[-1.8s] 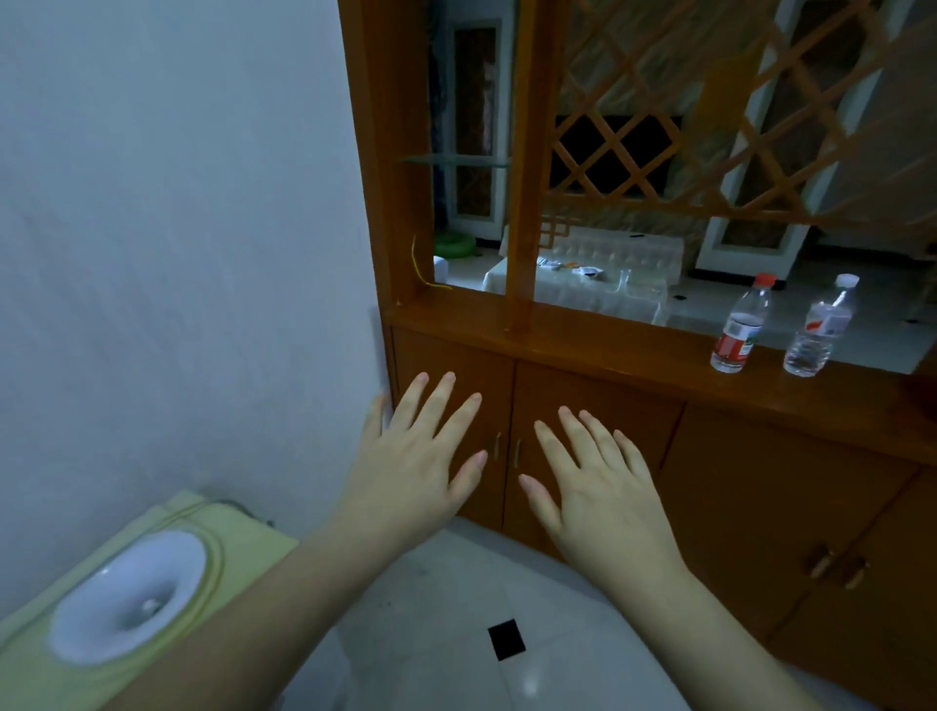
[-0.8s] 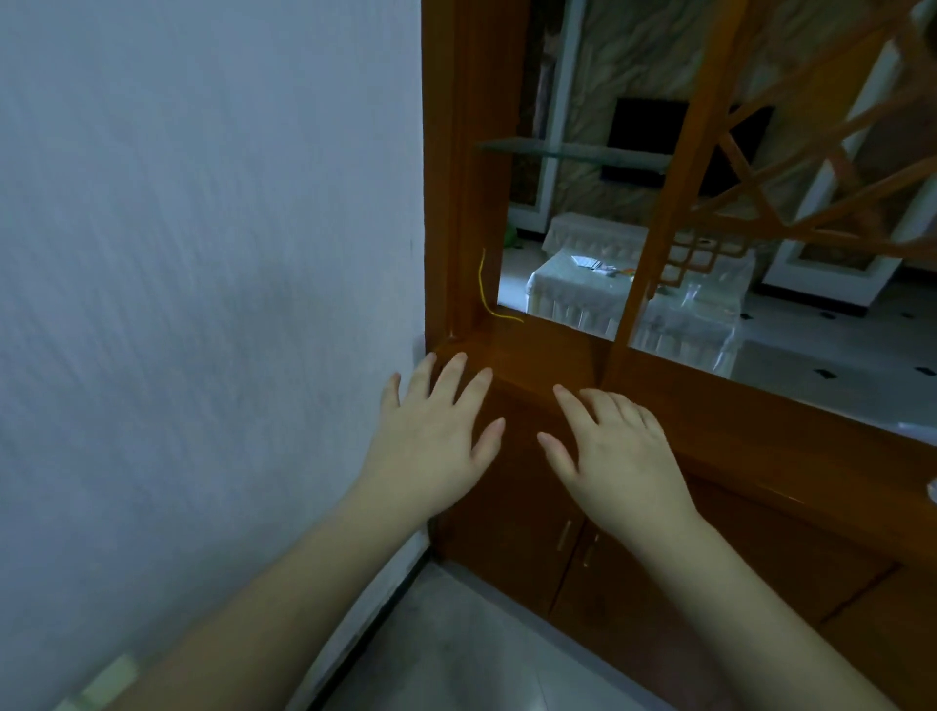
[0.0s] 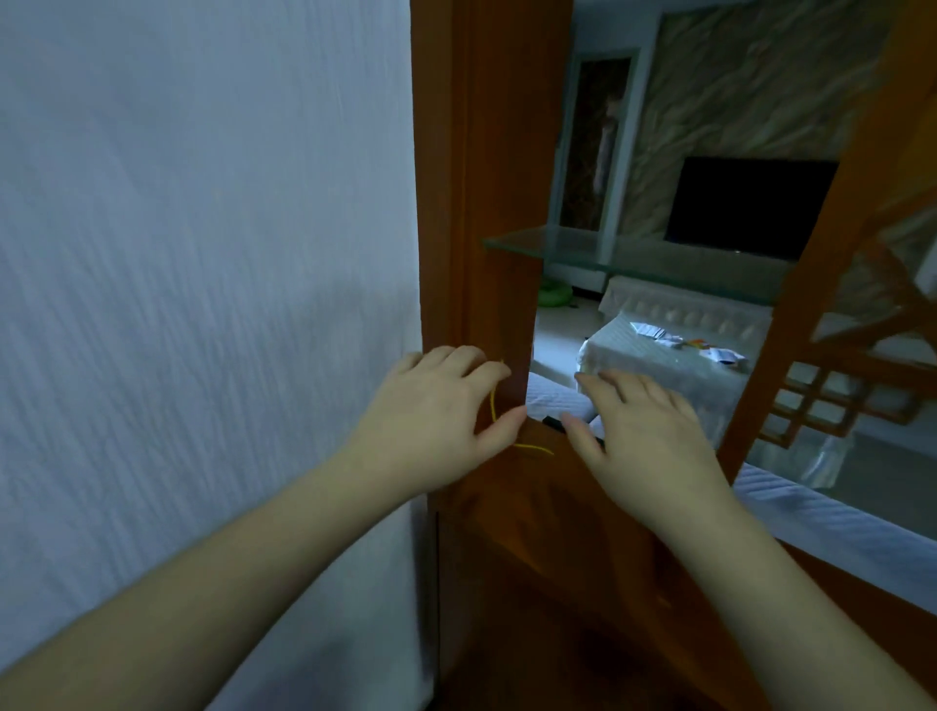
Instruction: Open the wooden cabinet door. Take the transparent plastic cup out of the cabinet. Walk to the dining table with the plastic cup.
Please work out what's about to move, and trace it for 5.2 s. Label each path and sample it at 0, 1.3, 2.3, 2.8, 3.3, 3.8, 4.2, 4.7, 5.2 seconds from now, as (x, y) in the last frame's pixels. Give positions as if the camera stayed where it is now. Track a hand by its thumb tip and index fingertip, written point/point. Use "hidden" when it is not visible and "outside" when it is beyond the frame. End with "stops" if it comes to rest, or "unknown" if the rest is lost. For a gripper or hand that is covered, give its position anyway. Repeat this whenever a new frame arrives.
transparent plastic cup: hidden outside outside outside outside outside (580, 158) (890, 355) hidden
left hand: (522, 403)/(504, 365) outside outside outside outside outside (573, 114)/(594, 70) (898, 284)/(919, 238) unknown
right hand: (564, 413)/(581, 378) outside outside outside outside (590, 1)/outside (585, 202)/(582, 197) (914, 423)/(855, 376) unknown

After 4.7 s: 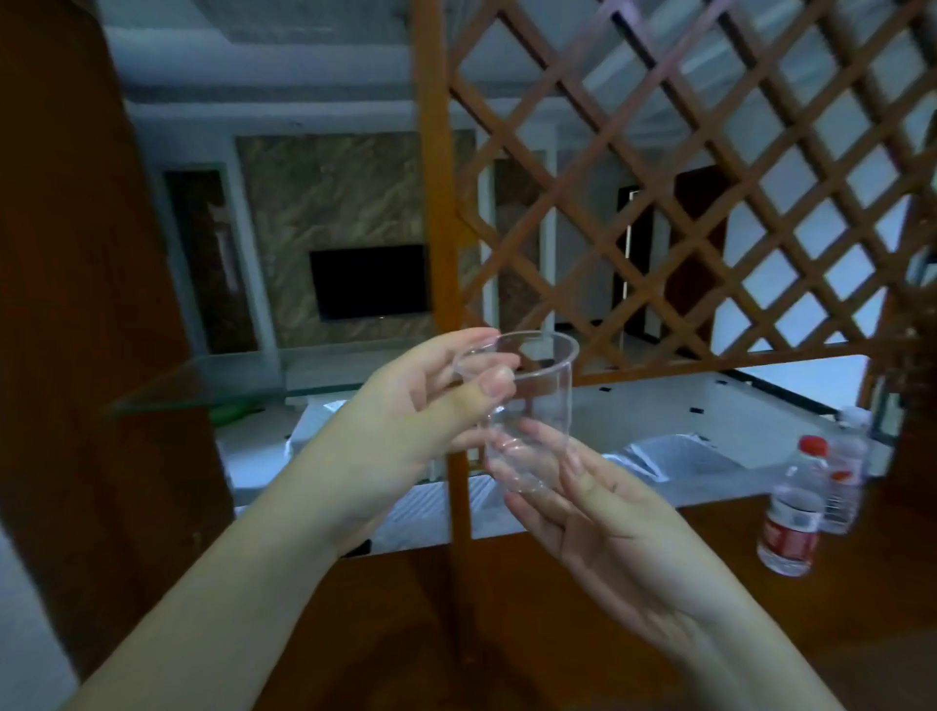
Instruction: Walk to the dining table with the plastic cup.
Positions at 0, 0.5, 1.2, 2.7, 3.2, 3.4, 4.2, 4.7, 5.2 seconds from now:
transparent plastic cup: (523, 409) outside outside hidden hidden hidden hidden hidden hidden
left hand: (509, 370)/(500, 329) outside outside unknown
right hand: (553, 448)/(509, 423) outside outside unknown

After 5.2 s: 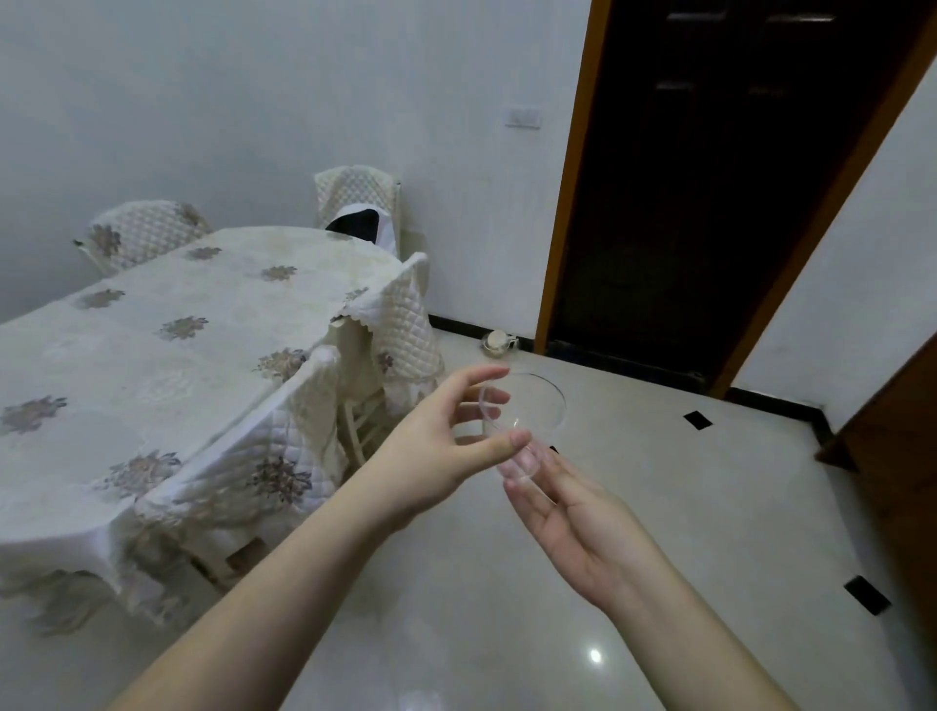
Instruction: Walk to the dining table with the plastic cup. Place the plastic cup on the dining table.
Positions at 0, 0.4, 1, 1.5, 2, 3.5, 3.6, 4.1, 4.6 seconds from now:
transparent plastic cup: (521, 421) (548, 320) (521, 245) (482, 207) (501, 186) (419, 166) (414, 162) (383, 171) (347, 182)
left hand: (526, 436)/(508, 368) (558, 317)/(543, 283) (523, 244)/(514, 221) (481, 205)/(475, 187) (503, 183)/(497, 169) (424, 162)/(411, 156) (420, 158)/(407, 153) (388, 169)/(374, 164) (354, 178)/(337, 174)
right hand: (534, 449)/(511, 437) (557, 339)/(536, 336) (531, 260)/(516, 259) (491, 219)/(481, 223) (508, 195)/(498, 200) (423, 173)/(417, 180) (419, 169)/(413, 176) (387, 177)/(384, 180) (350, 188)/(346, 195)

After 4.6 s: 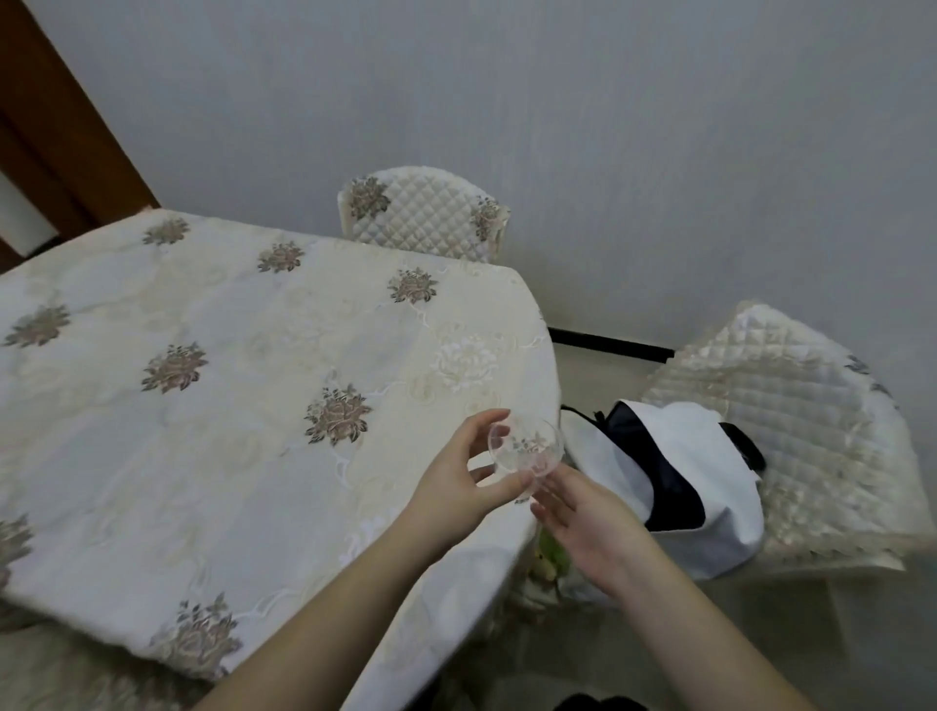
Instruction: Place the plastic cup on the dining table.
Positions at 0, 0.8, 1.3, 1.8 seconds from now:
transparent plastic cup: (524, 453) (512, 381) (497, 386) (495, 393)
left hand: (526, 475)/(510, 418) (521, 392)/(498, 359) (504, 400)/(483, 367) (500, 405)/(469, 370)
right hand: (543, 464)/(525, 461) (527, 387)/(514, 391) (514, 387)/(503, 385) (523, 387)/(512, 394)

